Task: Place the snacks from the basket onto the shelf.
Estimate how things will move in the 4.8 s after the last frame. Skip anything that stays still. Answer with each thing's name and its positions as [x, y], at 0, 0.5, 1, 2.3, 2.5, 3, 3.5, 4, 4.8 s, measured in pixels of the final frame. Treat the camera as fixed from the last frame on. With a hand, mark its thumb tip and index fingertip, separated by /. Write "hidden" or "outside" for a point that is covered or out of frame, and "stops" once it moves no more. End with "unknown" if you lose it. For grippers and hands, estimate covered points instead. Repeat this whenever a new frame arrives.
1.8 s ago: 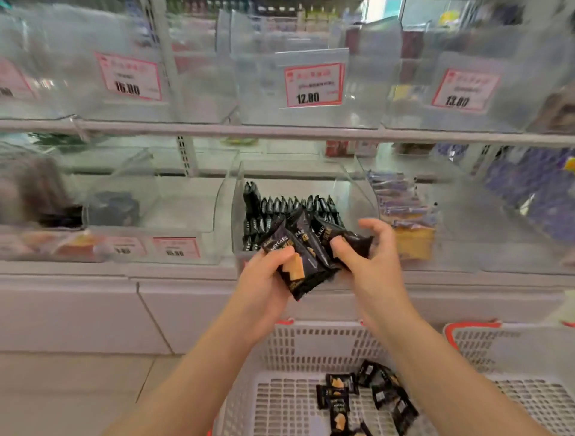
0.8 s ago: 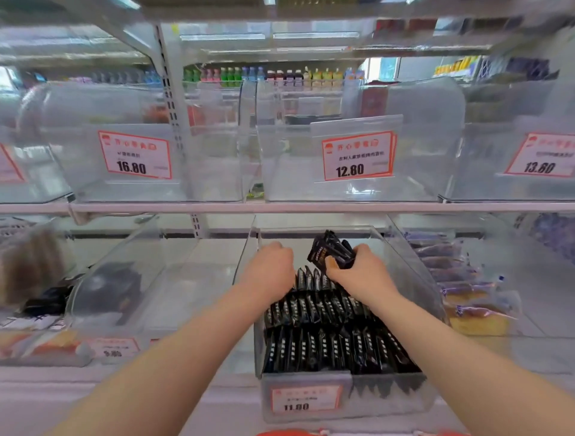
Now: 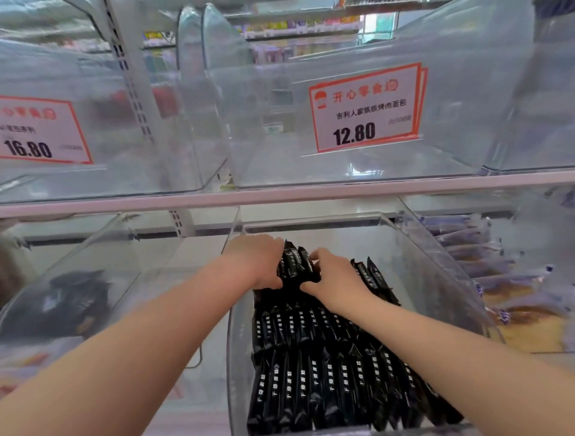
bunch of black snack packets: [295, 265] [293, 264] [295, 267] hidden hidden hidden hidden hidden [274, 267]
left hand: [282, 280]/[275, 248] [286, 270]/[276, 258] [285, 281]/[286, 258] outside outside outside outside outside outside
right hand: [299, 281]/[307, 255] [299, 277]/[299, 246] [316, 285]/[308, 254] outside outside outside outside outside outside

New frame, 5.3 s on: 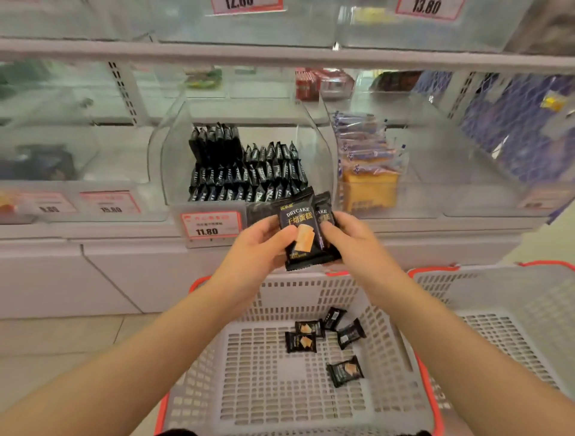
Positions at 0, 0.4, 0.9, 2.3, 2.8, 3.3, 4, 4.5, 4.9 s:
stack of black snack packets: [304, 230] [269, 141] [252, 121] [247, 141] stops
black snack packet: [301, 343] [301, 343] [301, 343] [301, 343] [301, 343] [304, 337] [299, 340] [293, 307] [288, 296]
pair of black snack packets: [346, 370] [346, 370] [346, 370] [346, 370] [346, 370] [336, 373] [341, 345] [338, 306] [344, 299]
left hand: [295, 228]/[306, 219] [265, 142]/[279, 138] [223, 139]/[232, 130] [317, 214]/[313, 218] [322, 336]/[319, 340] [296, 341]/[298, 325] [299, 335]/[301, 339] [285, 300]/[298, 306] [279, 292]/[296, 295]
right hand: [316, 221]/[304, 222] [258, 139]/[257, 142] [247, 128]/[264, 127] [338, 238]/[345, 245] [353, 359]/[354, 361] [346, 368]/[337, 355] [345, 338]/[339, 326] [332, 301]/[328, 306] [348, 294]/[316, 296]

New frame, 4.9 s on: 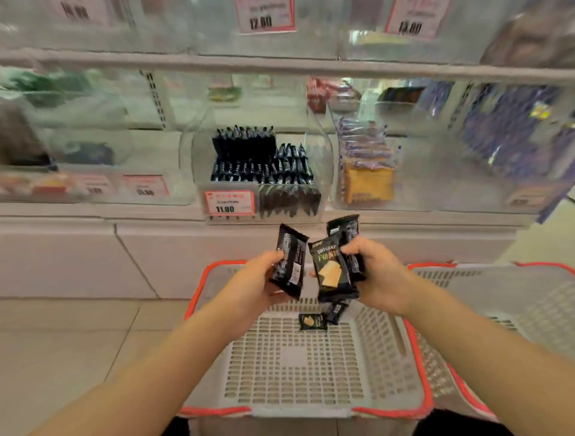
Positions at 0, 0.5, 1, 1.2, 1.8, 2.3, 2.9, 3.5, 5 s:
black snack packet: [290, 261] [261, 268] [267, 278] [261, 255] [255, 259] [250, 228] [251, 188] [297, 123] [273, 136]
pair of black snack packets: [337, 259] [322, 266] [307, 263] [303, 261] [289, 245] [279, 242] [266, 189] [289, 124] [279, 135]
left hand: [282, 257]/[298, 262] [264, 285]/[260, 246] [280, 296]/[274, 267] [265, 272]/[260, 245] [261, 257]/[262, 240] [254, 224]/[252, 200] [257, 185]/[255, 167] [257, 133]/[257, 131] [264, 146]/[264, 126]
right hand: [341, 254]/[314, 258] [315, 258]/[299, 256] [294, 263]/[294, 254] [286, 258]/[286, 267] [272, 247]/[297, 253] [277, 240]/[283, 238] [265, 195]/[277, 166] [286, 123]/[298, 132] [293, 142]/[291, 139]

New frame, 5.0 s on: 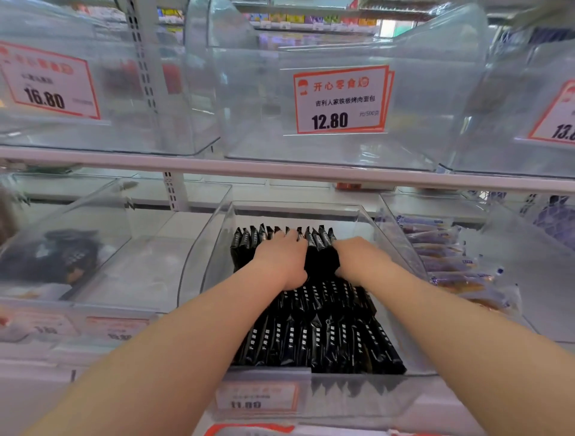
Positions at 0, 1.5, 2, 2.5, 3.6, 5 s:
black snack packet: hidden outside outside outside outside [373, 252]
black snack packet: outside outside outside outside outside [383, 256]
left hand: [305, 267]/[304, 236] outside outside outside outside [337, 257]/[326, 236]
right hand: [343, 261]/[338, 254] outside outside outside outside [377, 249]/[393, 258]

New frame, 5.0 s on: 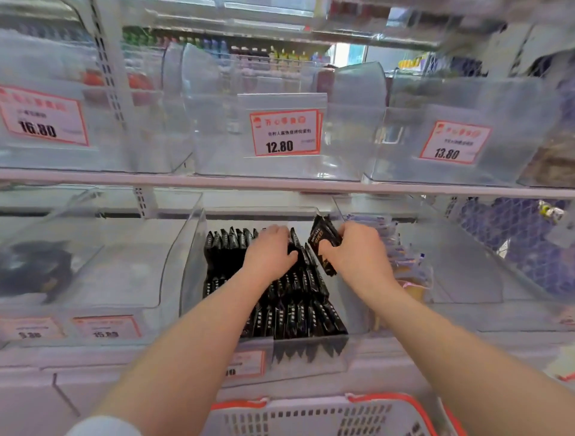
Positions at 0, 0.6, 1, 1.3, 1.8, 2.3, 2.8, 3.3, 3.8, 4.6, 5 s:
clear plastic display bin: [270, 297] [270, 297] [270, 297] [270, 297] [270, 297] [270, 297] [270, 297] [270, 297] [270, 297] [270, 297] [277, 273]
black snack packet: [321, 241] [297, 233] [296, 238] [293, 233] hidden hidden hidden hidden hidden hidden hidden
black snack packet: [328, 244] [302, 227] [303, 230] [302, 228] hidden hidden hidden hidden hidden hidden hidden
left hand: [296, 248]/[287, 232] [291, 233]/[291, 230] [295, 249]/[287, 229] [288, 249]/[287, 230] [268, 253]/[263, 235] [242, 244]/[239, 228] [261, 273]/[258, 260] [264, 330]/[263, 306] [265, 329]/[260, 305] [275, 338]/[260, 336] [254, 317]/[250, 307]
right hand: [323, 239]/[336, 245] [315, 228]/[312, 217] [306, 256]/[306, 234] [301, 242]/[296, 230] [291, 242]/[283, 228] [270, 257]/[260, 233] [254, 295]/[255, 269] [279, 327]/[274, 299] [318, 326]/[308, 299] [310, 344]/[322, 339] [314, 310]/[324, 311]

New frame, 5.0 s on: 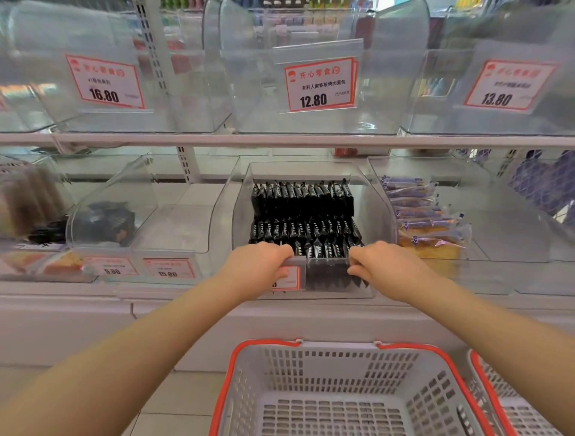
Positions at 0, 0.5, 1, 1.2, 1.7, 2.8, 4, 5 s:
clear plastic display bin: [310, 229] [319, 224] [322, 232] [322, 231] [322, 226] stops
left hand: [289, 265]/[285, 258] [298, 257]/[295, 253] [303, 268]/[299, 263] [303, 267]/[300, 262] [302, 254]/[299, 249] [311, 258]/[310, 246] [273, 261]/[282, 234] [323, 232]/[321, 228]
right hand: [345, 263]/[355, 265] [354, 260]/[364, 263] [360, 269]/[367, 271] [361, 269]/[368, 272] [358, 256]/[364, 260] [328, 268]/[328, 249] [320, 259]/[325, 244] [331, 221]/[333, 223]

